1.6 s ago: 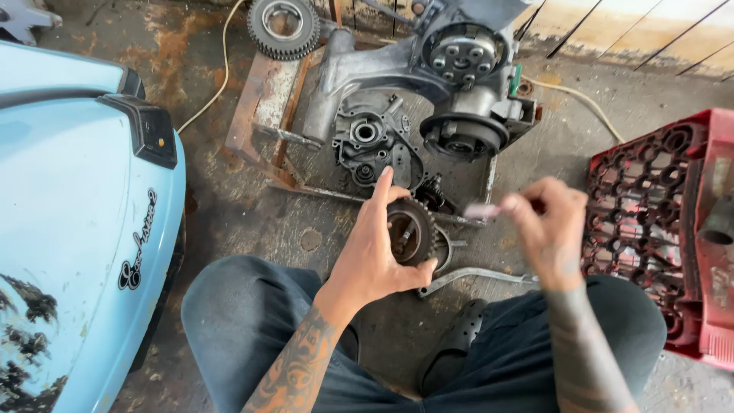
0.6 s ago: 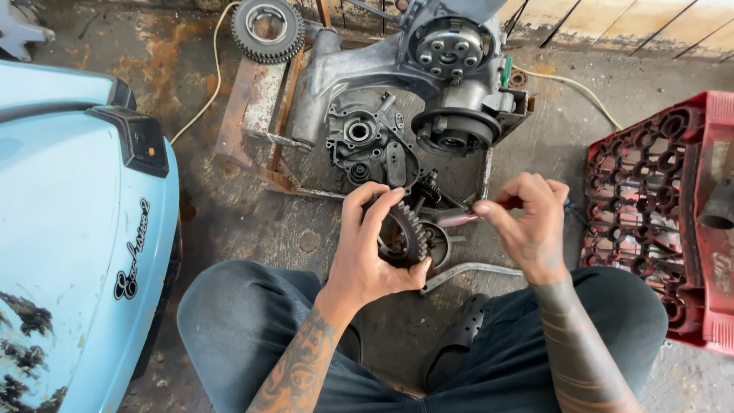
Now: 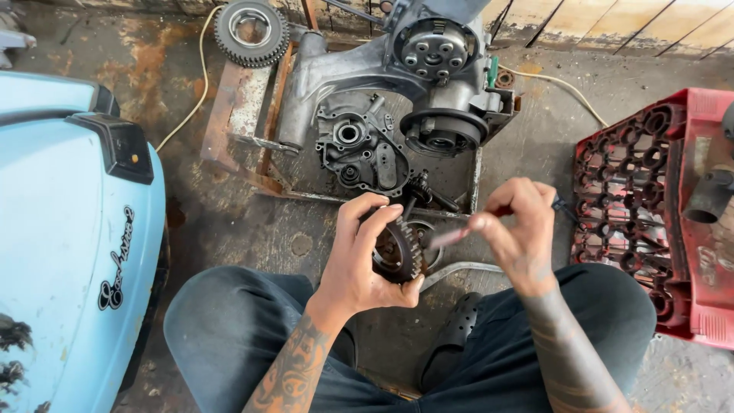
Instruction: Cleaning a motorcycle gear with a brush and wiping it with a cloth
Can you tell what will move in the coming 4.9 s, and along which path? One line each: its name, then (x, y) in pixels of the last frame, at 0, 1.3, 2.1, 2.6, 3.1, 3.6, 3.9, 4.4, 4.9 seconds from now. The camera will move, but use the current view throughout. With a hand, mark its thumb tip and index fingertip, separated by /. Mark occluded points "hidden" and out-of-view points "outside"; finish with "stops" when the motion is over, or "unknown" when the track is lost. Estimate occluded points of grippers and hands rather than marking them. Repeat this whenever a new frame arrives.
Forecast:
dark metal ring gear: (396, 250) (410, 268) (414, 268) (400, 249) (388, 244) (387, 239) (387, 235) (378, 220) (411, 248)
red toothbrush: (471, 228) (462, 234) (466, 222) (465, 232) (454, 248) (454, 245) (467, 212) (436, 259) (474, 248)
left hand: (426, 273)/(399, 205) (428, 277)/(420, 231) (428, 288)/(419, 261) (427, 279)/(388, 228) (423, 278)/(370, 217) (416, 282)/(377, 191) (417, 258)/(390, 191) (347, 219)/(350, 184) (377, 235)/(440, 228)
right hand: (465, 225)/(484, 210) (454, 234)/(473, 217) (460, 212)/(481, 204) (457, 232)/(475, 213) (447, 239)/(466, 223) (444, 238)/(471, 226) (483, 193)/(461, 198) (396, 250)/(400, 233) (436, 240)/(425, 231)

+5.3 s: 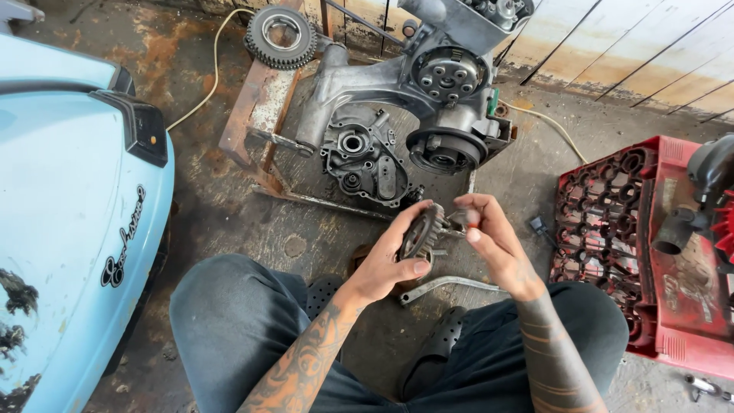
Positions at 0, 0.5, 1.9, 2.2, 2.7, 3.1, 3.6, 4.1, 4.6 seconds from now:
dark metal ring gear: (421, 234) (400, 217) (407, 225) (410, 221) (412, 228) (416, 228) (403, 216) stops
red toothbrush: (468, 221) (465, 229) (490, 222) (480, 228) (484, 230) (480, 222) (471, 227) (472, 222) (471, 218)
left hand: (430, 270)/(431, 201) (433, 252)/(390, 168) (441, 263)/(399, 175) (440, 258)/(401, 173) (443, 267)/(406, 177) (441, 267)/(407, 179) (438, 251)/(394, 174) (438, 243)/(388, 170) (438, 248)/(384, 174)
right hand: (468, 231)/(456, 202) (459, 232)/(460, 223) (484, 224)/(491, 210) (475, 236)/(484, 216) (479, 234)/(487, 218) (474, 225)/(484, 211) (465, 230)/(477, 215) (467, 224)/(481, 212) (469, 220)/(486, 210)

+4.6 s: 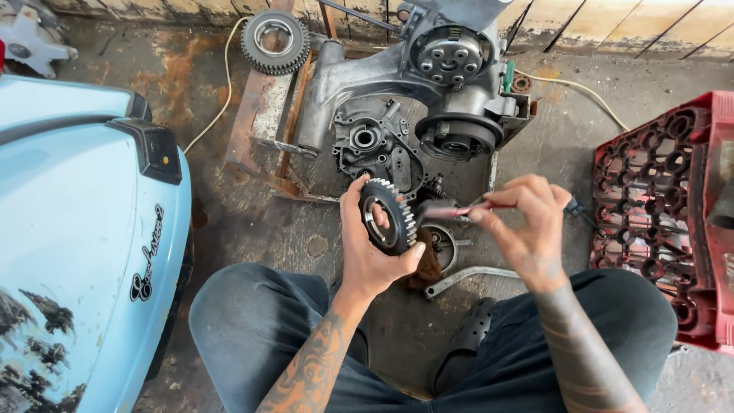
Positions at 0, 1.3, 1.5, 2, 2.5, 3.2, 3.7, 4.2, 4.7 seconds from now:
dark metal ring gear: (387, 217) (404, 237) (408, 238) (405, 237) (409, 243) (407, 244) (407, 247) (407, 245) (418, 258)
red toothbrush: (468, 210) (489, 207) (479, 213) (488, 219) (492, 220) (479, 230) (475, 228) (472, 233) (477, 226)
left hand: (428, 246)/(368, 173) (439, 274)/(389, 183) (441, 280)/(394, 186) (437, 275)/(392, 183) (441, 284)/(397, 188) (437, 285)/(397, 190) (435, 290)/(399, 193) (436, 291)/(401, 190) (432, 294)/(413, 208)
right hand: (465, 212)/(483, 200) (482, 213)/(494, 200) (478, 219)/(490, 200) (485, 225)/(499, 206) (488, 224)/(495, 213) (478, 236)/(485, 222) (474, 232)/(483, 213) stops

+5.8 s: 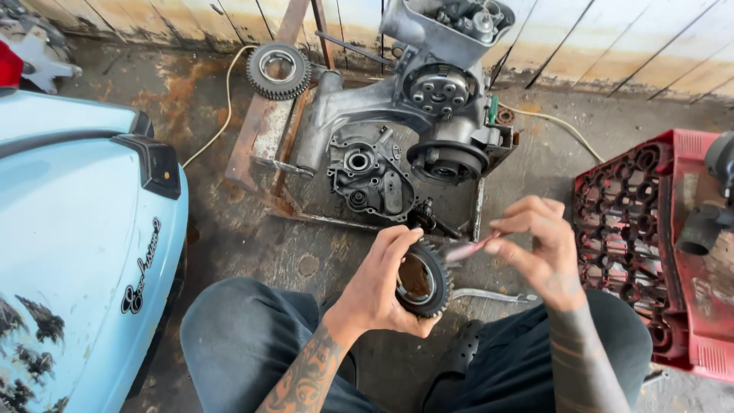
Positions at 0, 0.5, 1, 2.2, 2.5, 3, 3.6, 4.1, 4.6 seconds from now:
dark metal ring gear: (421, 279) (422, 278) (415, 276) (419, 280) (423, 280) (424, 284) (432, 286) (435, 290) (420, 276)
red toothbrush: (485, 242) (479, 242) (477, 239) (484, 231) (476, 242) (471, 246) (485, 224) (490, 229) (460, 265)
left hand: (438, 316)/(419, 230) (438, 312)/(420, 227) (435, 312)/(409, 226) (432, 313)/(416, 230) (433, 310)/(421, 228) (435, 312)/(415, 238) (428, 309)/(429, 244) (432, 311)/(436, 248) (421, 295)/(418, 235)
right hand: (481, 248)/(490, 229) (475, 250)/(483, 231) (474, 248)/(488, 227) (483, 235)/(493, 218) (471, 246)/(480, 228) (467, 250)/(476, 234) (485, 230)/(493, 216) (487, 235)/(494, 225) (447, 287)/(441, 250)

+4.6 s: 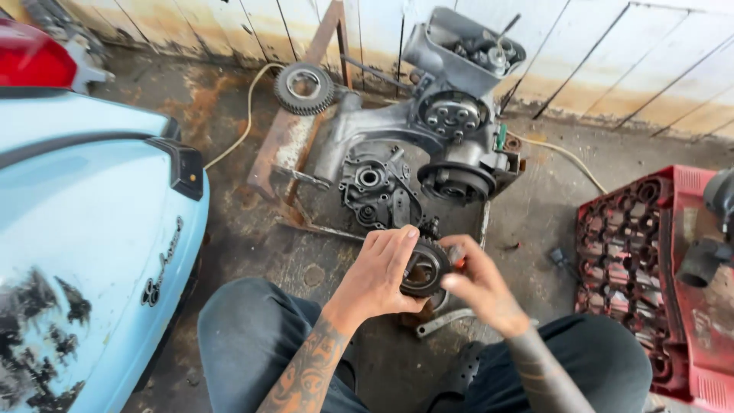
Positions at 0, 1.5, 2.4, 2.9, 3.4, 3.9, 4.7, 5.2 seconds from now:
dark metal ring gear: (421, 270) (390, 239) (361, 227) (375, 233) (379, 233) (396, 238) (360, 226) (372, 228)
red toothbrush: (459, 262) (450, 254) (418, 260) (413, 273) (411, 266) (438, 244) (413, 264) (403, 275)
left hand: (421, 289)/(422, 227) (359, 233)/(394, 220) (340, 225)/(349, 228) (369, 241)/(359, 241) (377, 243)/(360, 245) (386, 236)/(374, 248) (347, 221)/(353, 237) (359, 225)/(357, 244)
right hand: (446, 281)/(440, 248) (455, 253)/(425, 241) (426, 274)/(421, 264) (423, 285)/(420, 270) (420, 281)/(418, 270) (445, 261)/(426, 260) (423, 270)/(414, 271) (415, 276)/(405, 277)

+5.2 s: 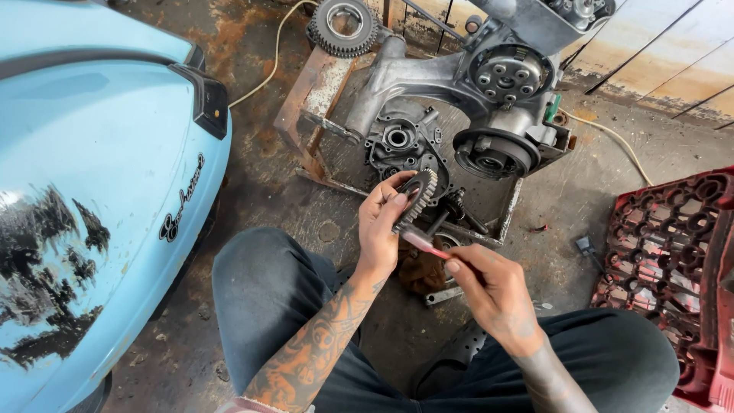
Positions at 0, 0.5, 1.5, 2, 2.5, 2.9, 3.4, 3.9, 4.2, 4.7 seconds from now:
dark metal ring gear: (414, 201) (410, 201) (450, 223) (455, 235) (423, 225) (418, 217) (421, 216) (415, 217) (408, 216) (416, 220)
red toothbrush: (440, 255) (431, 246) (477, 224) (490, 234) (493, 213) (476, 235) (463, 241) (460, 252) (464, 245) (473, 250)
left hand: (401, 196)/(395, 215) (393, 193)/(397, 212) (439, 213)/(441, 208) (449, 218)/(465, 208) (413, 191)/(430, 211) (405, 182)/(412, 206) (409, 185)/(415, 207) (398, 185)/(403, 199) (391, 181)/(396, 203) (404, 186)/(406, 200)
right hand: (453, 258)/(441, 257) (442, 251)/(438, 246) (443, 253)/(455, 225) (458, 273)/(461, 218) (498, 226)/(467, 220) (483, 233)/(465, 225) (469, 237)/(465, 231) (465, 250)/(464, 239) (465, 244)/(465, 233) (480, 245)/(475, 234)

